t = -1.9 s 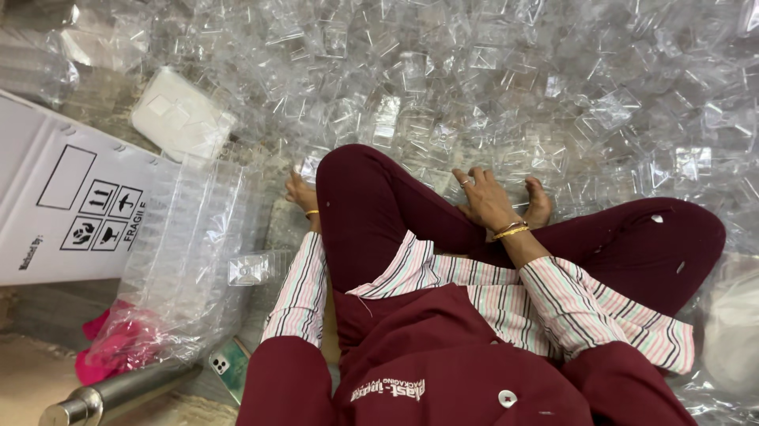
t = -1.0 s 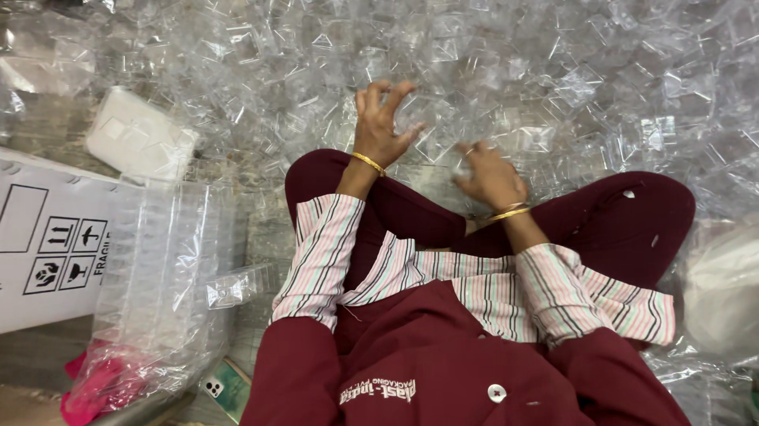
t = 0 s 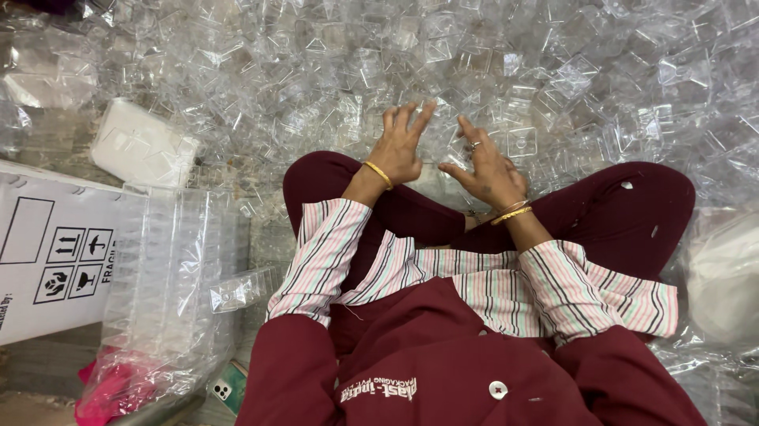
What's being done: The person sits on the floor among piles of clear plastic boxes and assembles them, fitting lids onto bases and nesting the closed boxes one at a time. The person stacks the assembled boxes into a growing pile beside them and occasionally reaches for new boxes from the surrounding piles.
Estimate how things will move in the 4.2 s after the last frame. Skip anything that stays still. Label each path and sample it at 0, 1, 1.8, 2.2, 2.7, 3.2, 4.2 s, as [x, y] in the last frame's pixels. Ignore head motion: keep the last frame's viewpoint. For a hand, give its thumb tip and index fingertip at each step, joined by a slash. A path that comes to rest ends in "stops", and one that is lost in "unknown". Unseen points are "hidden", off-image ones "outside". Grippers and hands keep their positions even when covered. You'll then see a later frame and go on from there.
long stack of clear plastic boxes: [448, 151] [485, 157] [462, 185] [472, 175] [478, 175] [473, 187] [444, 222]
left hand: [412, 156]/[431, 102] [417, 140]/[413, 124] [448, 157]/[445, 134] [472, 185]/[455, 124] [416, 186]/[419, 145] [439, 214]/[428, 175] [430, 190]/[412, 151]
right hand: [441, 172]/[461, 119] [513, 148]/[495, 128] [463, 174]/[461, 153] [500, 169]/[477, 149] [509, 171]/[479, 152] [499, 189]/[479, 162] [454, 230]/[458, 189]

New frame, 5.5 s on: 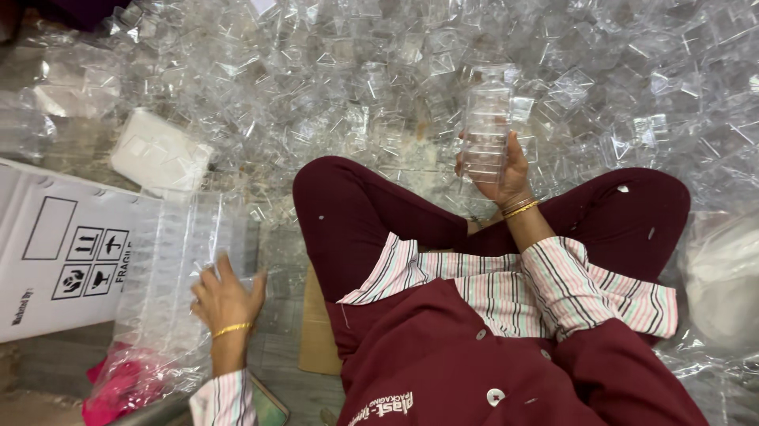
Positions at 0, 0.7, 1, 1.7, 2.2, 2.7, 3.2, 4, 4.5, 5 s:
long stack of clear plastic boxes: [486, 128] [497, 142] [493, 146] [467, 147] [411, 210] [352, 206] [414, 214] [418, 252] [352, 215] [363, 222]
short stack of clear plastic boxes: hidden [259, 276] [264, 261] [275, 237] [281, 205] hidden hidden hidden hidden hidden
clear plastic bag: hidden hidden hidden hidden hidden hidden hidden hidden [690, 256] [680, 233]
left hand: [264, 277]/[222, 255] [278, 286]/[225, 288] [297, 268]/[237, 274] [301, 239]/[249, 245] [326, 225]/[302, 193] [323, 267]/[226, 177] [328, 264]/[302, 207] [409, 249]/[400, 215] [397, 247]/[390, 215] [395, 239]/[386, 211]
right hand: [517, 132]/[473, 122] [526, 141]/[481, 130] [525, 147]/[479, 139] [494, 166]/[475, 136] [431, 232]/[426, 195] [418, 240]/[419, 205] [476, 212]/[448, 223] [543, 255]/[545, 255] [644, 244]/[678, 217] [670, 181]/[681, 175]

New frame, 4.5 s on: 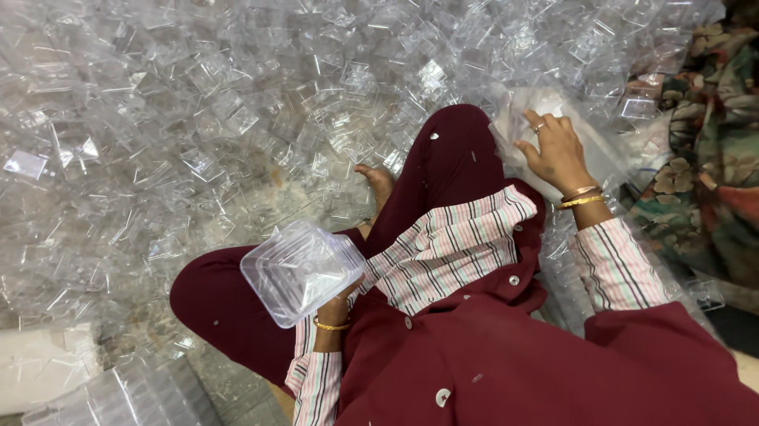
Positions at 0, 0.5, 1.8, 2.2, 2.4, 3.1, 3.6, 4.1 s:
long stack of clear plastic boxes: [304, 272] [318, 270] [316, 257] [316, 274] [324, 341] [302, 367] [295, 367] [293, 367]
clear plastic bag: [551, 136] [534, 126] hidden [574, 40] [502, 74] [475, 184] [469, 199] [455, 224]
left hand: [357, 270]/[334, 250] [352, 265]/[330, 248] [349, 270]/[346, 249] [359, 275]/[346, 255] [387, 276]/[374, 257] [351, 298]/[338, 282] [339, 298]/[328, 285] [336, 292]/[328, 281]
right hand: [520, 146]/[527, 114] [503, 96]/[509, 86] unknown

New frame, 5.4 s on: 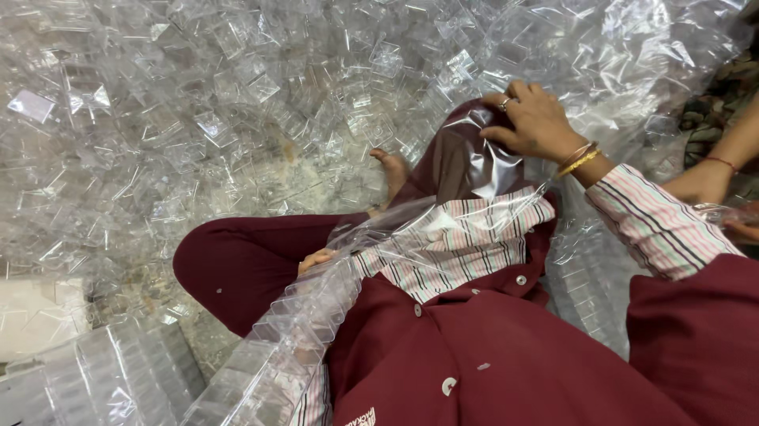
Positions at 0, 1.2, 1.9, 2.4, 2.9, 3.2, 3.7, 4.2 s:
long stack of clear plastic boxes: [282, 343] [299, 347] [307, 355] [314, 355] [332, 362] [324, 361] [301, 367] [261, 375]
clear plastic bag: [463, 195] [422, 192] [387, 224] [396, 217] [389, 216] [388, 224] [372, 203] [363, 185]
left hand: [327, 252]/[325, 247] [340, 244]/[353, 242] [351, 248]/[357, 255] [348, 268]/[352, 255] [386, 278]/[376, 262] [384, 280]/[378, 264] [353, 304]/[341, 280] [321, 331]/[301, 302]
right hand: [487, 135]/[489, 103] [453, 152]/[455, 155] [398, 219]/[397, 223] [396, 224]/[406, 226] [375, 255]/[382, 245] [376, 258]/[378, 250] [383, 228]/[388, 214] [413, 194]/[388, 188]

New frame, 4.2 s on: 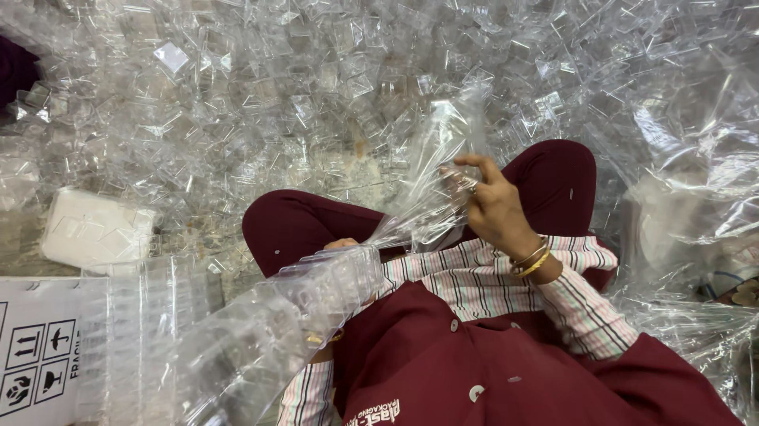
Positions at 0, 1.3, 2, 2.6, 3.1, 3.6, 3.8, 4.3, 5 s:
long stack of clear plastic boxes: [285, 325] [393, 222] [387, 212] [388, 210] [416, 225] [410, 250] [407, 250] [407, 244] [413, 247]
clear plastic bag: [433, 178] [424, 167] [448, 170] [396, 186] [398, 224] [381, 251] [381, 251] [394, 241] [396, 257]
left hand: [350, 305]/[340, 270] [357, 297]/[343, 250] [358, 269]/[321, 239] [381, 278]/[360, 247] [388, 278]/[375, 258] [394, 299]/[387, 273] [392, 315]/[392, 280] [403, 298]/[414, 275] [408, 313]/[424, 277]
right hand: [478, 200]/[456, 188] [485, 180]/[447, 110] [416, 233]/[366, 192] [402, 257]/[359, 210] [368, 314]/[305, 276] [366, 317]/[299, 283] [370, 318]/[304, 280] [363, 325]/[308, 292] [365, 226]/[354, 214]

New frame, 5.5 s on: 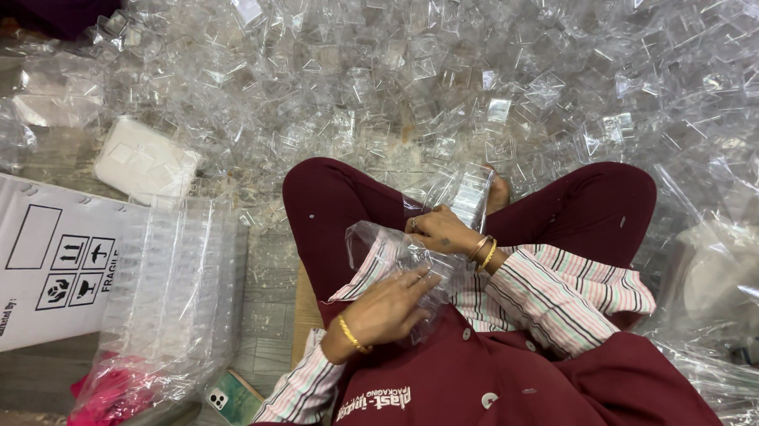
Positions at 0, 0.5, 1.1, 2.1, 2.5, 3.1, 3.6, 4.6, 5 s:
small stack of clear plastic boxes: hidden hidden hidden [489, 119] [488, 117] [453, 155] [474, 134] [447, 120] [458, 127]
left hand: [427, 317]/[435, 280] [271, 223]/[227, 199] [332, 147]/[306, 121] [445, 151]/[430, 103] [435, 167]/[440, 129] [417, 161]/[430, 147] [426, 137]/[422, 88] [420, 105]/[434, 67] [413, 61]/[398, 35]
right hand: [410, 239]/[411, 237] [408, 236]/[409, 235] [453, 160]/[453, 145] [474, 142]/[490, 104] [479, 145]/[487, 117] [438, 193]/[469, 135] [479, 140]/[484, 110] [447, 161]/[468, 109] [468, 130]/[471, 111]

